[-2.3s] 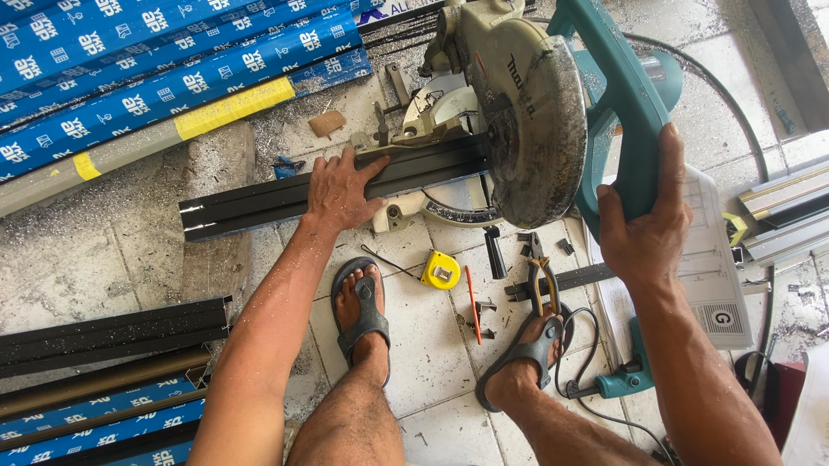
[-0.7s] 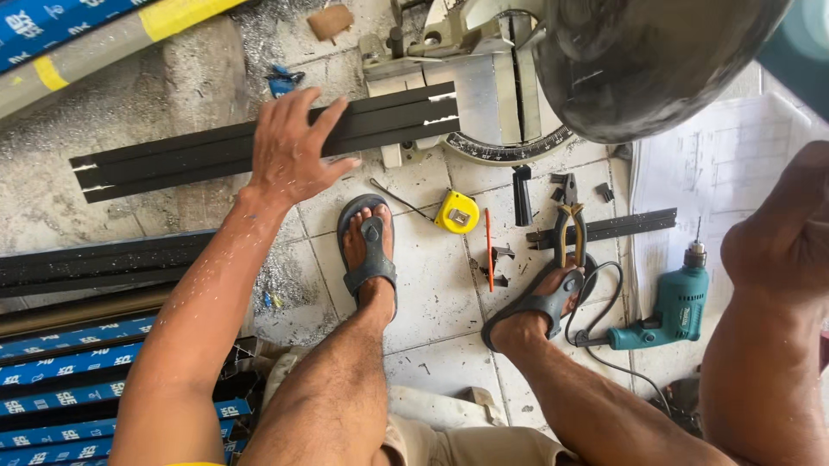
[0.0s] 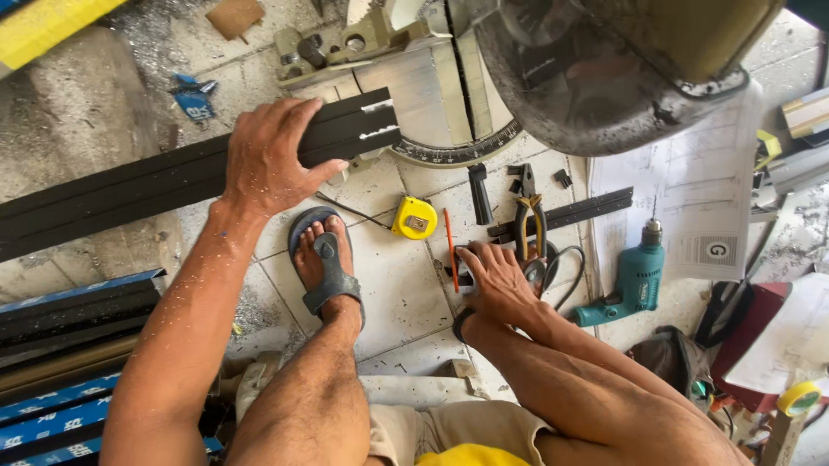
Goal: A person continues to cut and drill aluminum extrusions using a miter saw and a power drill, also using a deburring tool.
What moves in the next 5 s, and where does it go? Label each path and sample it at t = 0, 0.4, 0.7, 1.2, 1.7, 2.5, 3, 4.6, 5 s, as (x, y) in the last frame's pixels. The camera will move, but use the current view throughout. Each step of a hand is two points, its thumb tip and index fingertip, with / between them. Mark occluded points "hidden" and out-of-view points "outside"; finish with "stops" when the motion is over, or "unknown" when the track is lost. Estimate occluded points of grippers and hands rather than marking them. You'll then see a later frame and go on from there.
black notched aluminum extrusion: (181, 179) (171, 183) (179, 179) (178, 176) (192, 165) (246, 173) (247, 172) (232, 157) (257, 135)
Makita miter saw: (622, 58) (622, 58) (622, 58) (622, 58) (622, 58) (622, 58) (622, 58) (622, 58) outside
small aluminum profile offcut: (461, 269) (492, 240) (400, 151) (379, 133) (380, 137) (376, 131) (375, 129) (381, 284) (381, 284)
left hand: (340, 169)/(321, 106) (340, 181)/(324, 115) (379, 190)/(367, 98) (382, 164)/(363, 86) (380, 164)/(369, 92) (390, 159)/(376, 93) (397, 158)/(376, 93) (273, 189)/(263, 151) (322, 156)/(319, 112)
right hand: (468, 303)/(458, 254) (505, 282)/(487, 223) (420, 185)/(404, 119) (396, 166)/(376, 98) (426, 190)/(438, 111) (426, 211)/(425, 141) (441, 204)/(448, 143) unknown

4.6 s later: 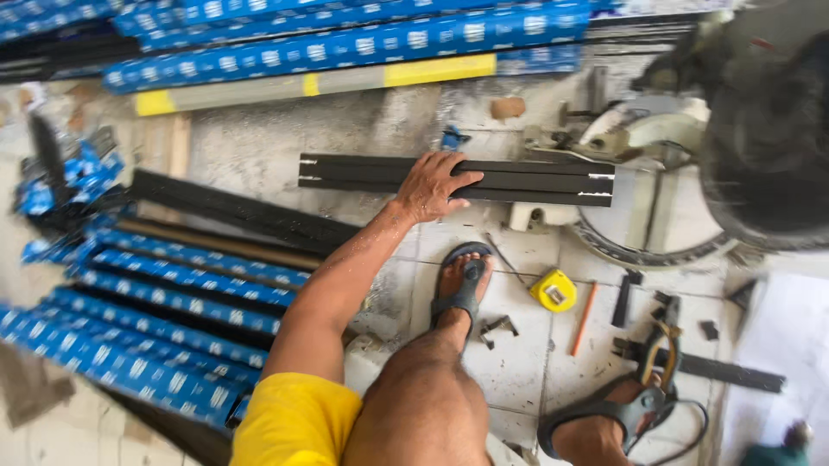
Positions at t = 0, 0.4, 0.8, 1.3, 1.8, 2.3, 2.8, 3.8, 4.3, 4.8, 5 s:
black notched aluminum extrusion: (456, 179) (479, 172) (478, 167) (485, 169) stops
Makita miter saw: (758, 129) (825, 125) (825, 139) (795, 141) stops
left hand: (466, 210)/(479, 182) (509, 204)/(528, 173) (503, 202)/(525, 170) (516, 198)/(534, 164) stops

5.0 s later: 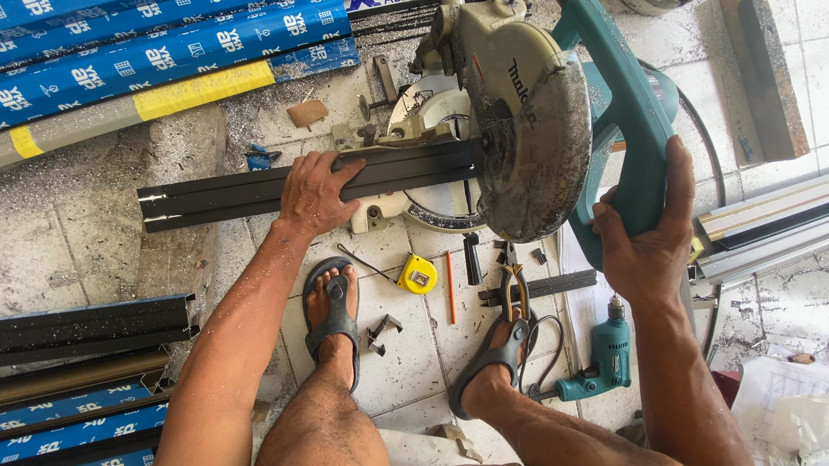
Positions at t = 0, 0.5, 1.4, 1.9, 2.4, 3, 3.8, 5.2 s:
Makita miter saw: (549, 116) (548, 117) (546, 118) (545, 120) (544, 122) (543, 124) (542, 124) (571, 68)
right hand: (606, 213)/(677, 148) (604, 213)/(676, 150) (599, 217)/(673, 158) (598, 218)/(668, 160) (595, 220)/(664, 165) (594, 222)/(660, 169) (592, 224)/(658, 171) (698, 100)/outside

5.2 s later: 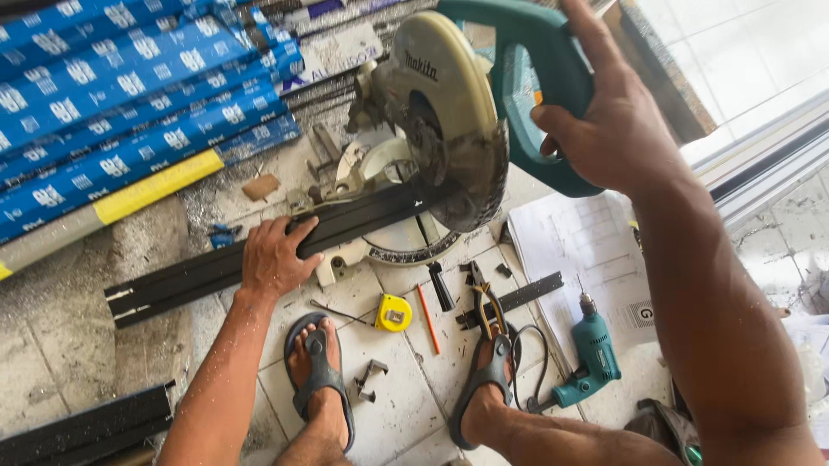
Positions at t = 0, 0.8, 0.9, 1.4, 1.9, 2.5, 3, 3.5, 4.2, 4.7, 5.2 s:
black notched aluminum extrusion: (272, 251) (262, 261) (258, 264) (245, 281) (231, 284) (225, 284) (237, 277) (264, 268) (268, 276) (220, 290) (202, 297)
Makita miter saw: (460, 110) (450, 125) (452, 130) (459, 154) stops
small aluminum profile offcut: (370, 379) (370, 379) (370, 379) (370, 379) (372, 382) (363, 252) (361, 249) stops
teal power drill: (592, 352) (592, 352) (592, 352) (592, 352) (592, 352) (592, 352) (592, 352) (592, 352) (598, 348) (718, 419) (612, 273)
left hand: (320, 262)/(315, 223) (295, 277)/(290, 240) (286, 286)/(282, 249) (294, 303)/(274, 265) (325, 285)/(317, 239) (372, 273)/(352, 216) (367, 263)/(353, 211) (374, 264)/(358, 216) (377, 265)/(364, 224) (371, 269)/(359, 223) (370, 268)/(357, 227)
right hand: (543, 122)/(566, 6) (525, 89)/(561, 70) unknown

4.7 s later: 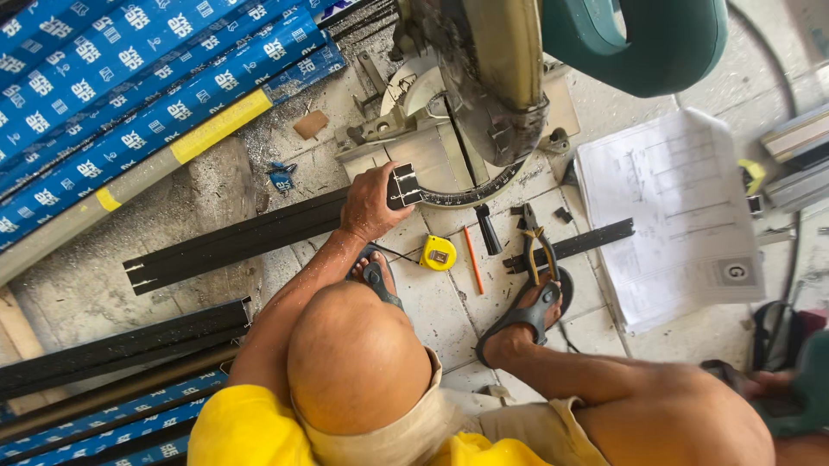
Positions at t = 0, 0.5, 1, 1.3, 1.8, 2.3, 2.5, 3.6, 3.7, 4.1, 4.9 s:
black notched aluminum extrusion: (272, 229) (260, 233) (260, 230) (258, 227) (260, 227) (261, 228) (260, 229) (257, 223) stops
teal power drill: (797, 395) (646, 250) (407, 179) (400, 177) (398, 185) (393, 191) (392, 195) (393, 196) (394, 194) (394, 195) (401, 194)
left hand: (412, 211)/(397, 165) (411, 210)/(396, 169) (411, 211)/(395, 171) (409, 214)/(395, 172) (409, 213)/(395, 170) (397, 205)/(394, 166) (396, 204)/(393, 168) (401, 207)/(395, 168) (401, 207)/(395, 168) (397, 205)/(395, 166) (394, 205)/(393, 165)
right hand: (790, 373)/(764, 372) (582, 289)/(627, 202) (389, 218)/(419, 176) (382, 214)/(411, 171) (383, 218)/(408, 180) (377, 231)/(395, 176) (381, 232)/(397, 180) (384, 230)/(400, 181) stops

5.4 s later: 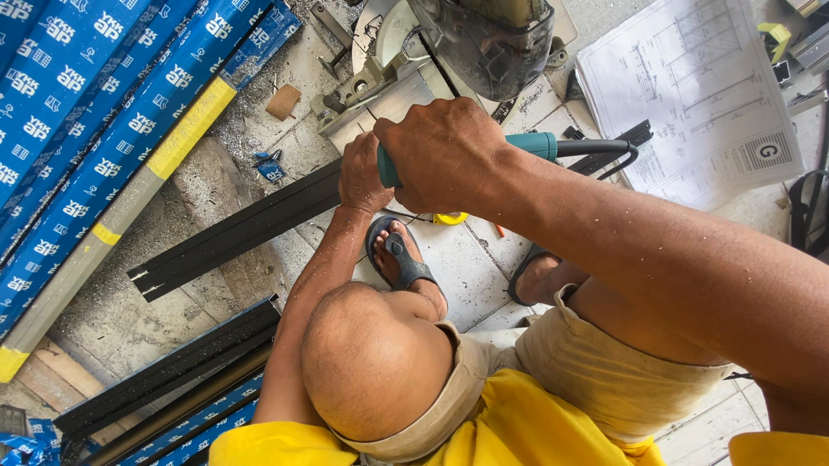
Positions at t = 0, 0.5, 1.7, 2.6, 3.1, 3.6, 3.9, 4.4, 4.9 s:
black notched aluminum extrusion: (266, 220) (264, 218) (298, 203) (287, 205) (278, 207) stops
teal power drill: (408, 159) (405, 158) (521, 111) (519, 109) (497, 118) (514, 127) stops
left hand: (391, 170)/(385, 139) (393, 170)/(385, 142) (426, 162)/(434, 149) (371, 139)/(384, 126) (354, 129)/(365, 114) (409, 166)/(384, 131) (409, 168)/(384, 143) (403, 164)/(389, 159) (406, 168)/(388, 160)
right hand: (400, 196)/(397, 152) (399, 193)/(398, 158) (409, 132)/(400, 110) (407, 129)/(407, 123) (390, 140)/(391, 136) (406, 146)/(404, 129) (402, 146)/(405, 128) (398, 159)/(406, 125) (402, 158)/(404, 130)

